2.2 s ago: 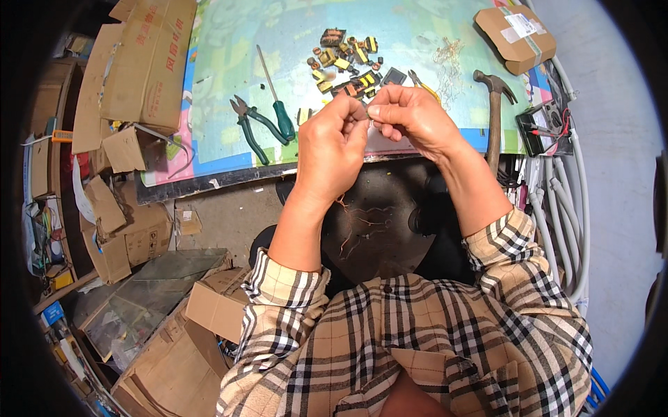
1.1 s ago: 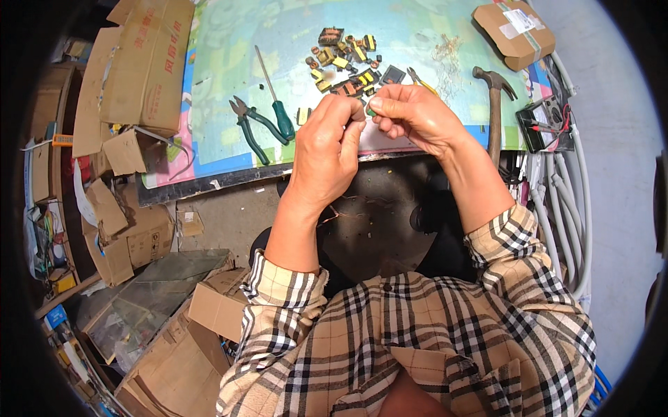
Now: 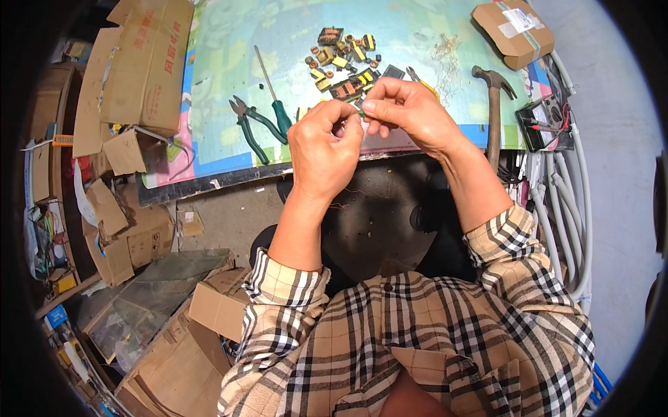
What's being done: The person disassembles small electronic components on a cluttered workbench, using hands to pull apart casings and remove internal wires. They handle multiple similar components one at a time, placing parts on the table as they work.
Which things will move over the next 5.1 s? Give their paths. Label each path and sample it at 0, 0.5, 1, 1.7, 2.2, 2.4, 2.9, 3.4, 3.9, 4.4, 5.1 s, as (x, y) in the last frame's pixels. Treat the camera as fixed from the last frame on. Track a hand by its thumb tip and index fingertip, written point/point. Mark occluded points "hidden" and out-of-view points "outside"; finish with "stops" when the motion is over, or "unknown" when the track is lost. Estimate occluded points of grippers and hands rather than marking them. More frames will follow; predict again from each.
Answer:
small green ring core: (361, 106) (359, 113) (364, 113) (367, 125) (361, 122) (364, 119) (369, 112) (351, 102) (355, 110) (356, 104) (360, 103)
thin copper wire strand: (342, 203) (343, 213) (341, 172) (354, 157) (353, 168) (358, 176) (351, 171) (358, 189) (355, 166) (350, 179) (343, 196)
left hand: (354, 116)/(352, 115) (343, 107)/(344, 111) (344, 106)/(347, 114) (360, 130)/(356, 124) (349, 122)/(348, 115) (349, 122)/(347, 113) (349, 122)/(343, 112) (330, 102)/(326, 96) (349, 116)/(342, 122) (341, 115)/(340, 105) (352, 113)/(348, 112)
right hand: (367, 106)/(369, 112) (367, 114)/(367, 100) (373, 113)/(374, 98) (372, 122)/(367, 112) (368, 117)/(362, 118) (368, 113)/(373, 121) (372, 100)/(379, 114) (365, 104)/(356, 93) (364, 112)/(355, 101) (364, 105)/(357, 100) (366, 109)/(360, 98)

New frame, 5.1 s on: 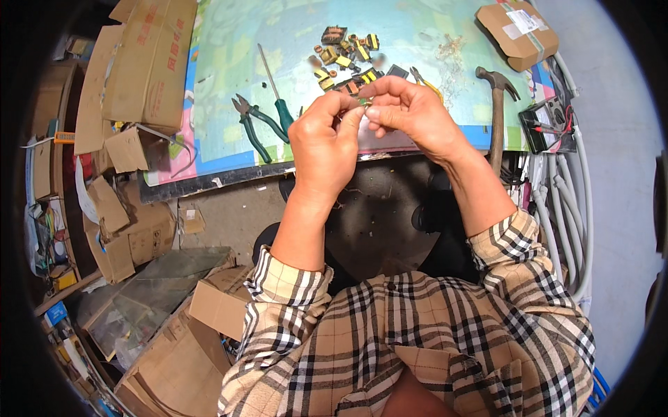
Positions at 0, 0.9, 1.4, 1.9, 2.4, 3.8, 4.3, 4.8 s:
thin copper wire strand: (347, 196) (348, 207) (349, 191) (359, 182) (355, 183) (354, 203) (355, 214) (352, 219)
left hand: (356, 112)/(353, 111) (357, 111)/(352, 117) (351, 106)/(348, 111) (353, 102)/(350, 106) (340, 99)/(345, 104) (352, 108)/(353, 106) (359, 113)/(355, 110) (350, 109)/(347, 110)
right hand: (371, 109)/(365, 97) (375, 108)/(376, 110) (372, 114)/(373, 117) (367, 117)/(375, 117) (368, 111)/(370, 116) (370, 106)/(368, 100) (369, 108)/(367, 99) (371, 111)/(375, 103)

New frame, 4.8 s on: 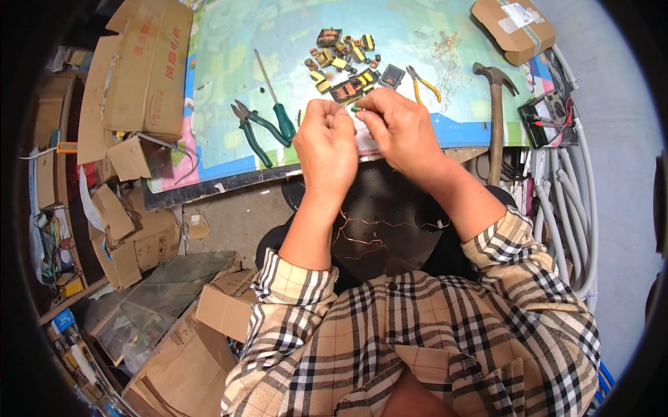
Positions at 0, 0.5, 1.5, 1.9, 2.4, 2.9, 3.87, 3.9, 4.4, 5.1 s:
thin copper wire strand: (350, 222) (345, 226) (343, 211) (342, 221) (340, 217) (345, 224) (335, 211) (334, 211) (339, 226) (342, 212)
left hand: (343, 113)/(341, 114) (342, 114)/(344, 107) (340, 110)/(344, 119) (354, 111)/(349, 123) (343, 111)/(347, 108) (356, 119)/(352, 114) (338, 102)/(347, 110) (340, 103)/(349, 111) (355, 109)/(356, 122) (344, 107)/(352, 122)
right hand: (365, 113)/(368, 106) (362, 115)/(362, 110) (371, 112)/(370, 100) (369, 111)/(371, 102) (372, 115)/(371, 107) (372, 110)/(374, 100) (360, 143)/(358, 137) (361, 139)/(361, 134) (370, 109)/(362, 103) (365, 106)/(357, 106)

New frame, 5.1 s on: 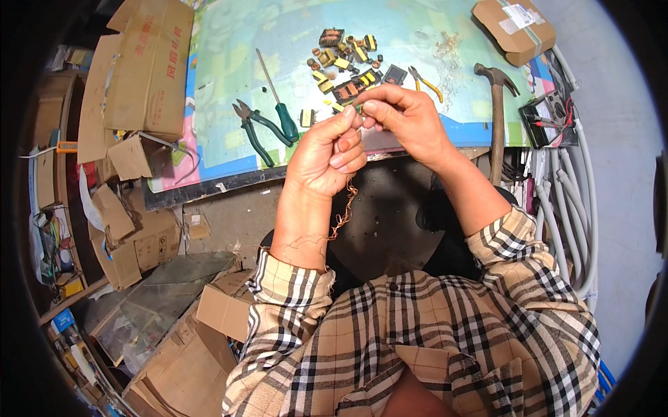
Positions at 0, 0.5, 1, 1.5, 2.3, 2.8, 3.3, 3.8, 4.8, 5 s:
thin copper wire strand: (345, 211) (365, 235) (346, 233) (344, 231) (339, 224) (342, 228) (359, 238) (364, 235) (358, 236) (349, 233)
left hand: (348, 107)/(356, 121) (356, 115)/(350, 111) (353, 107)/(353, 114) (352, 109)/(352, 111) (343, 103)/(341, 104) (343, 106)/(341, 107) (350, 112)/(345, 116) (356, 112)/(353, 114) (339, 105)/(336, 108) (340, 110)/(336, 110)

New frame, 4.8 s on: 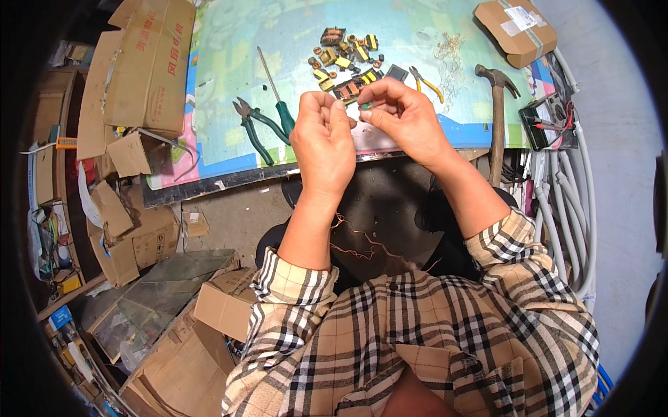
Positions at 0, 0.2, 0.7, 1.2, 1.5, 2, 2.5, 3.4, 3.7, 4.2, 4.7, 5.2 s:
small green ring core: (365, 106) (368, 103) (365, 99) (363, 102) (358, 105) (357, 108) (353, 106) (352, 116) (349, 109) (345, 117) (356, 105) (389, 87)
thin copper wire strand: (357, 236) (349, 233) (339, 231) (341, 231) (347, 228) (347, 217) (344, 235) (338, 235) (338, 201) (330, 228) (333, 230) (323, 212)
left hand: (340, 104)/(337, 108) (341, 109)/(337, 110) (349, 113)/(347, 106) (355, 113)/(357, 119) (351, 109)/(355, 126) (339, 99)/(338, 116) (346, 109)/(333, 122) (341, 107)/(324, 129) (335, 104)/(328, 121) (330, 105)/(327, 120) (342, 104)/(333, 125) (306, 96)/(305, 117)
right hand: (366, 115)/(362, 101) (368, 110)/(364, 97) (372, 102)/(363, 96) (369, 98)/(362, 97) (362, 109)/(356, 101) (363, 116)/(368, 100) (361, 121)/(366, 100) (363, 137)/(363, 129) (367, 135)/(365, 124) (362, 128)/(354, 117) (361, 111)/(360, 107) (391, 82)/(384, 89)

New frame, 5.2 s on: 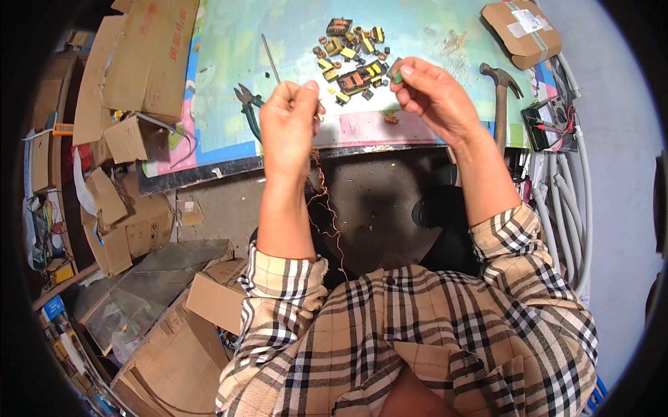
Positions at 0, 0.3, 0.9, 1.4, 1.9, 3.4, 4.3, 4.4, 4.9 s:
thin copper wire strand: (326, 200) (335, 199) (345, 129) (418, 133) (410, 96) (360, 110) (382, 86) (382, 89) (464, 40)
left hand: (313, 82)/(311, 103) (257, 85)/(269, 98) (241, 84)/(249, 89) (334, 79)/(347, 92) (400, 125)/(400, 128) (340, 92)/(343, 110) (374, 93)/(371, 77) (377, 98)/(371, 79) (417, 107)/(401, 89)
right hand: (399, 72)/(391, 79) (401, 147)/(399, 146) (351, 143)/(348, 152) (403, 60)/(404, 68) (426, 39)/(424, 43) (371, 117)/(378, 122) (383, 87)/(372, 93) (382, 92)/(370, 92) (415, 70)/(404, 80)

